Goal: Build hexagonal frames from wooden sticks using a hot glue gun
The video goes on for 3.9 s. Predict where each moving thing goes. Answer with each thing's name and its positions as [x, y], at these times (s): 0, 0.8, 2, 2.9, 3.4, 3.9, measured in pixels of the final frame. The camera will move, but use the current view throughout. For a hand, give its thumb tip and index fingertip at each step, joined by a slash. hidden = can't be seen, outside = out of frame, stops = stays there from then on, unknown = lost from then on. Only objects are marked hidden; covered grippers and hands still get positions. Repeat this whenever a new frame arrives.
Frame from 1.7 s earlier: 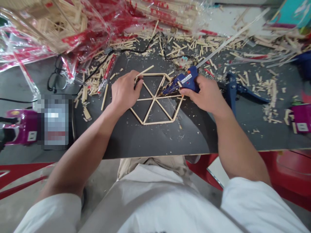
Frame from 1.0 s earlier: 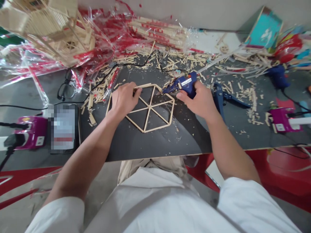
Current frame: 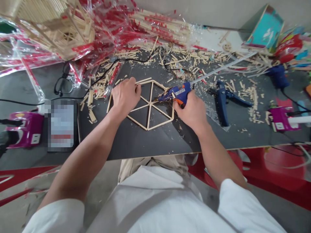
blue hot glue gun with orange trigger: [179, 94] [176, 94] [180, 93] [185, 92] [191, 91] [196, 89]
right hand: [176, 102]/[182, 98] [174, 103]/[179, 98] [178, 104]/[181, 98] [185, 103]/[186, 100] [189, 102]/[191, 96] [191, 99]/[195, 94]

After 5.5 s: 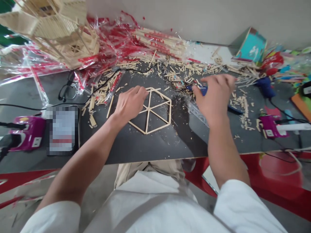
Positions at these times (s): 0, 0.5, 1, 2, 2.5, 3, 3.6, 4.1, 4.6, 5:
thin wooden stick: [150, 89] [156, 99] [157, 104] [156, 108] [156, 108] stops
left hand: [145, 94]/[144, 97] [152, 102]/[147, 101] [142, 111]/[141, 112] [148, 107]/[146, 107] [149, 107]/[147, 107] [151, 109]/[148, 109] stops
right hand: [190, 89]/[194, 86] [164, 98]/[161, 98] [167, 101]/[165, 102] [163, 107]/[162, 107] [162, 106]/[162, 108] [167, 101]/[164, 100] [164, 102]/[165, 101] stops

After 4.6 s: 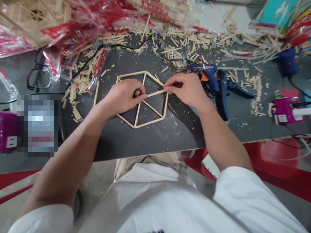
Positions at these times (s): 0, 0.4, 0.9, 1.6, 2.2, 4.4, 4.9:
hexagonal wooden stick frame: [141, 98] [141, 98] [141, 98] [141, 98] [141, 98] [152, 68] [155, 57]
thin wooden stick: [155, 93] [155, 94] [153, 94] [152, 95] [154, 94] [176, 66] [171, 69]
left hand: [145, 97]/[142, 96] [145, 97]/[144, 97] [146, 97]/[144, 97] [145, 96]/[143, 95] [145, 93]/[143, 94] [136, 74]/[132, 67] [111, 47]/[120, 64]
right hand: [161, 87]/[163, 89] [162, 87]/[164, 88] [159, 90]/[157, 95] [158, 91]/[156, 95] [172, 82]/[169, 83] [183, 69]/[184, 66] [178, 75]/[179, 71]

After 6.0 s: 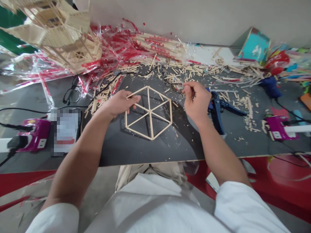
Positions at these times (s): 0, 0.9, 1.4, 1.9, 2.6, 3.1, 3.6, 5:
thin wooden stick: [112, 109] [112, 109] [112, 109] [129, 108] [157, 107] [158, 108] [161, 106] [156, 113]
left hand: [142, 97]/[135, 105] [153, 112]/[153, 110] [138, 100]/[137, 101] [121, 107]/[115, 108] [153, 109]/[153, 110] [153, 116]/[152, 108] [152, 109]/[152, 111] [145, 110]/[145, 112]
right hand: [187, 86]/[181, 87] [174, 97]/[173, 98] [169, 100]/[167, 102] [168, 102]/[165, 102] [160, 107]/[156, 105] [164, 104]/[161, 105] [169, 100]/[167, 99] [162, 116]/[161, 117]

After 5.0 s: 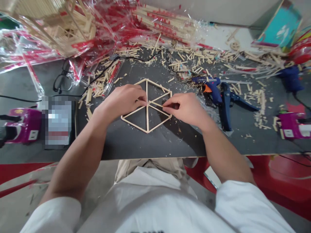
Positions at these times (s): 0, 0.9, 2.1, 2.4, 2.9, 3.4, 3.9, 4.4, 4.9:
hexagonal wooden stick frame: [147, 104] [147, 104] [156, 109] [152, 108] [148, 108] [142, 104] stops
thin wooden stick: [157, 105] [155, 108] [161, 102] [159, 103] [157, 103] [152, 101] [158, 100] [157, 102] [158, 93]
left hand: [145, 101]/[146, 104] [144, 98]/[144, 99] [161, 110]/[158, 103] [156, 109]/[156, 104] [153, 113]/[150, 105] [150, 109]/[148, 102] [151, 102]/[149, 104] [152, 103]/[148, 105] [128, 88]/[130, 84]
right hand: [165, 109]/[163, 110] [160, 109]/[161, 111] [165, 94]/[160, 98] [164, 95]/[160, 100] [162, 96]/[157, 100] [159, 100]/[155, 102] [163, 101]/[160, 96] [164, 99]/[163, 99] [169, 95]/[167, 96]

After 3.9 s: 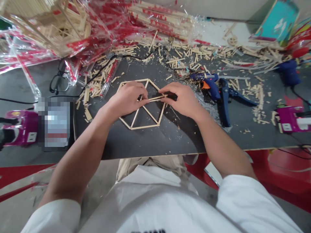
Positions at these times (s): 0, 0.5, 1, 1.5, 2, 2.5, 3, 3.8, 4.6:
hexagonal wooden stick frame: [140, 103] [140, 103] [142, 103] [161, 105] stops
thin wooden stick: [156, 98] [155, 100] [156, 91] [148, 97] [147, 98] [148, 99] [149, 101] [152, 101] [147, 100]
left hand: [150, 100]/[147, 102] [150, 101]/[146, 103] [126, 87]/[127, 83] [133, 94]/[137, 94] [140, 89]/[143, 93] [139, 86]/[142, 90] [146, 98]/[146, 99] [147, 98]/[146, 101] [134, 86]/[139, 85]
right hand: [161, 98]/[158, 94] [162, 96]/[161, 97] [167, 93]/[166, 94] [158, 102]/[156, 104] [158, 102]/[156, 104] [159, 102]/[157, 103] [158, 100]/[157, 102] [161, 98]/[158, 100] [158, 103]/[158, 105]

